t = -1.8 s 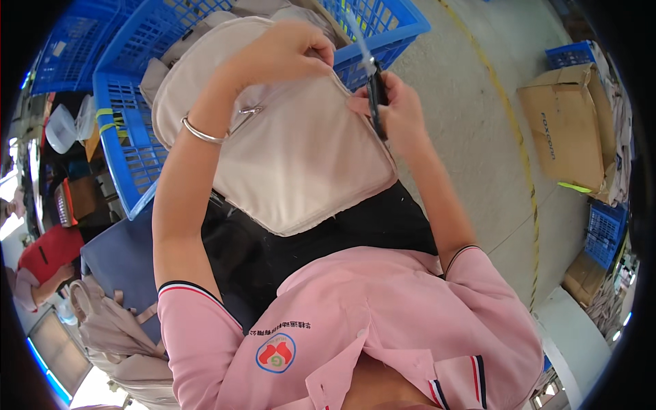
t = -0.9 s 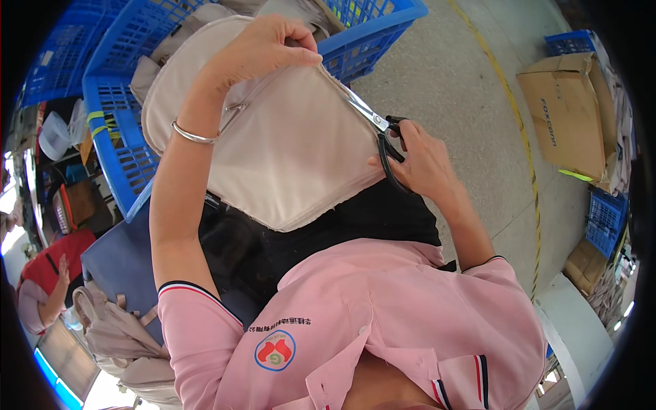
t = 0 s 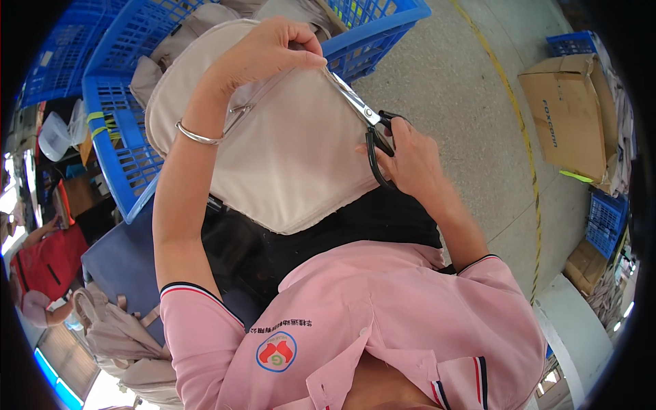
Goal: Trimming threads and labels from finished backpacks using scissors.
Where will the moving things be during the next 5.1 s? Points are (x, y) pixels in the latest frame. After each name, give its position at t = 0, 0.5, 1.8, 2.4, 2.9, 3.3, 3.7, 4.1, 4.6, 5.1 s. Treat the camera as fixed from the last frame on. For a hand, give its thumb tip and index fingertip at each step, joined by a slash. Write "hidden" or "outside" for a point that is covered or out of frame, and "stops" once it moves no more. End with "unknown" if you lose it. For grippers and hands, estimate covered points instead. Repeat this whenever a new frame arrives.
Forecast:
black-handled scissors: (372, 119) (376, 116) (391, 141) (377, 120) (407, 108) (420, 103) (412, 100) (406, 108) (400, 107) (371, 115)
beige backpack: (275, 135) (275, 136) (202, 133) (107, 359) (110, 350) stops
beige backpack: hidden hidden hidden (254, 47) (254, 47) (254, 47) (254, 47) (266, 42) hidden (260, 150)
left hand: (319, 64)/(314, 63) (319, 49)/(325, 50) (168, 233)/(158, 216) (142, 384)/(140, 396) (130, 379)/(128, 380) (118, 163)/(108, 150) (232, 92)/(222, 91) (240, 81)/(235, 81) (148, 134)/(148, 78) (337, 220)/(352, 191)
right hand: (366, 151)/(392, 134) (362, 146)/(392, 133) (380, 124)/(375, 147) (369, 123)/(371, 135) (394, 110)/(396, 124) (407, 102)/(405, 116) (396, 110)/(402, 118) (391, 115)/(400, 119) (387, 115)/(393, 122) (348, 146)/(360, 137)

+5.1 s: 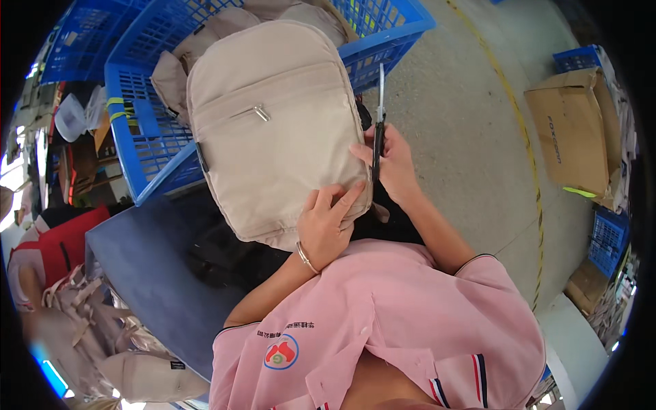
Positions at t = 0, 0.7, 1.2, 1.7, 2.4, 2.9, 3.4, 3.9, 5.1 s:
black-handled scissors: (380, 118) (393, 156) (372, 148) (370, 142) (373, 134) (410, 126) (423, 78) (385, 82) (417, 108)
beige backpack: (279, 133) (290, 136) (288, 136) (281, 131) (267, 139) (134, 287) (326, 165) (313, 163) (318, 152)
left hand: (343, 215)/(359, 186) (228, 172)/(230, 165) (229, 176)/(234, 169) (231, 178)/(236, 170) (222, 199)/(227, 191) (142, 264)/(139, 256) (210, 89)/(212, 85) (257, 86)/(253, 79) (275, 373)/(228, 370)
right hand: (358, 145)/(369, 138) (375, 176)/(393, 167) (355, 173)/(385, 168) (351, 166)/(381, 166) (357, 152)/(376, 168) (403, 132)/(394, 139) (441, 98)/(416, 104) (392, 109)/(407, 80) (401, 118)/(410, 126)

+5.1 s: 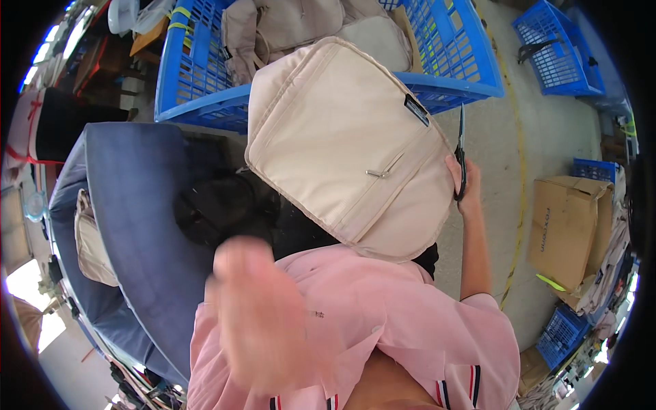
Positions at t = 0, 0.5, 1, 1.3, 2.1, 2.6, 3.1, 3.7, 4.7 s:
black-handled scissors: (460, 154) (453, 149) (437, 157) (438, 152) (454, 176) (446, 163) (446, 137) (446, 129) (439, 147)
beige backpack: (351, 154) (322, 143) (55, 247) (91, 209) (91, 209) (91, 209) (91, 209) (91, 209) hidden
beige backpack: (240, 39) (240, 39) (240, 39) (240, 39) (239, 42) (350, 19) (328, 102) (305, 119) (331, 140)
left hand: (330, 344)/(300, 332) (263, 178)/(255, 160) (80, 294)/(79, 280) (98, 197)/(99, 188) (238, 57)/(227, 62) (268, 23)/(271, 17) (240, 150)/(241, 121) (263, 175)/(254, 156) (273, 169)/(269, 157)
right hand: (446, 156)/(447, 166) (440, 158)/(430, 166) (422, 166)/(426, 175) (423, 161)/(434, 175) (438, 176)/(443, 183) (432, 164)/(436, 173) (440, 143)/(427, 143) (425, 135)/(426, 134) (416, 158)/(422, 166)

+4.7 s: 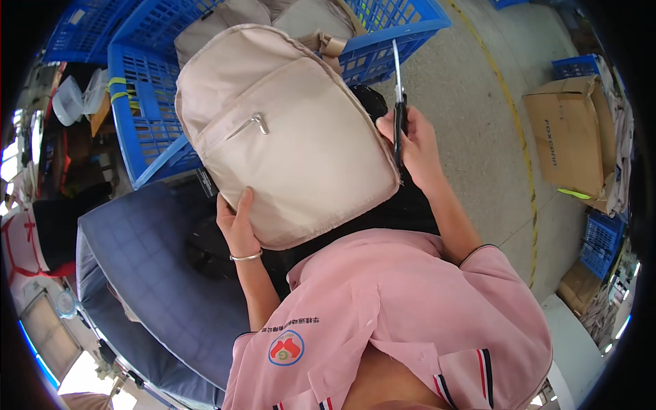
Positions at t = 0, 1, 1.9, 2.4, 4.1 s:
black-handled scissors: (399, 102) (378, 114) (403, 97) (355, 117) (336, 141)
beige backpack: (289, 141) (266, 139) (241, 199) (252, 173) (262, 177)
left hand: (248, 191)/(241, 181) (223, 209)/(229, 198) (217, 139)/(213, 138) (226, 128)/(222, 127) (184, 165)/(167, 159)
right hand: (378, 124)/(390, 128) (364, 140)/(390, 141) (387, 112)/(377, 109) (357, 150)/(378, 118) (333, 183)/(360, 157)

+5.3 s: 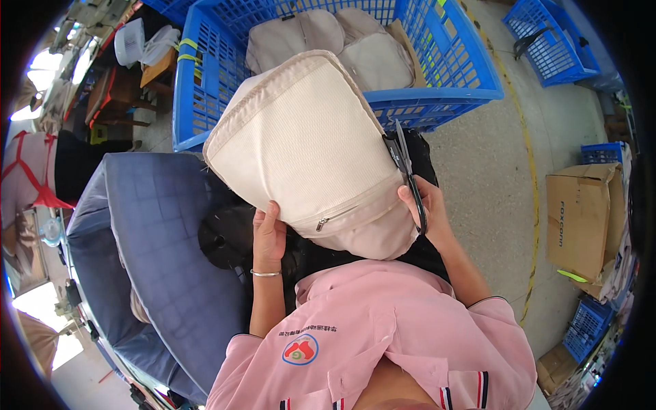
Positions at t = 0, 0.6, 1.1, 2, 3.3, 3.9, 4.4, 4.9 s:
black-handled scissors: (407, 172) (401, 186) (421, 161) (383, 107) (435, 155) (425, 158) (427, 168) (427, 186)
beige backpack: (313, 156) (313, 157) (317, 159) (310, 171) (158, 183) (111, 245) (106, 237) hidden
left hand: (273, 203)/(273, 188) (233, 141)/(202, 128) (325, 76)/(328, 65) (329, 92)/(328, 81) (98, 191)/(94, 175) (115, 301)/(119, 301) (115, 150)/(117, 144) (331, 101)/(324, 106)
right hand: (399, 188)/(405, 200) (384, 202)/(396, 210) (399, 183)/(410, 185) (375, 144)/(416, 121) (419, 155)/(424, 153) (415, 174)/(432, 176) (413, 181)/(437, 174) (416, 194)/(439, 180)

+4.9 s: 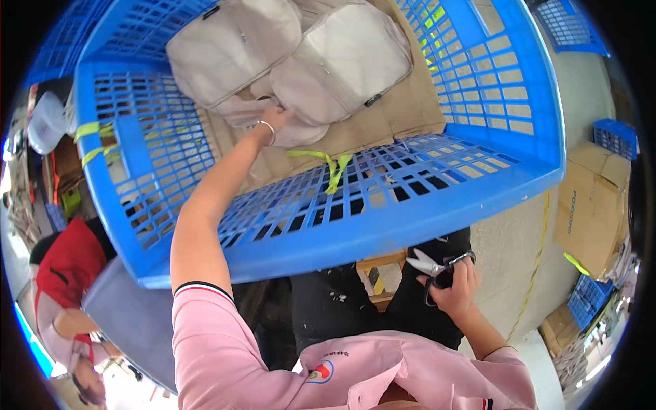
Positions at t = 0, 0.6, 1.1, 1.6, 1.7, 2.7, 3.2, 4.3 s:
black-handled scissors: (438, 271) (433, 262) (474, 251) (445, 263) (458, 255) (486, 292) (479, 290) (454, 269)
beige backpack: (343, 64) (352, 56) (104, 371) (294, 272) (300, 267) (347, 306) (345, 301) (338, 297)
left hand: (309, 113)/(301, 117) (287, 56)/(281, 58) unknown
right hand: (424, 277)/(454, 265) (419, 271)/(449, 256) (455, 264)/(460, 247) (424, 277)/(421, 263) (426, 271)/(428, 257) (457, 310)/(482, 296) (452, 317)/(492, 290) (436, 300)/(481, 276)

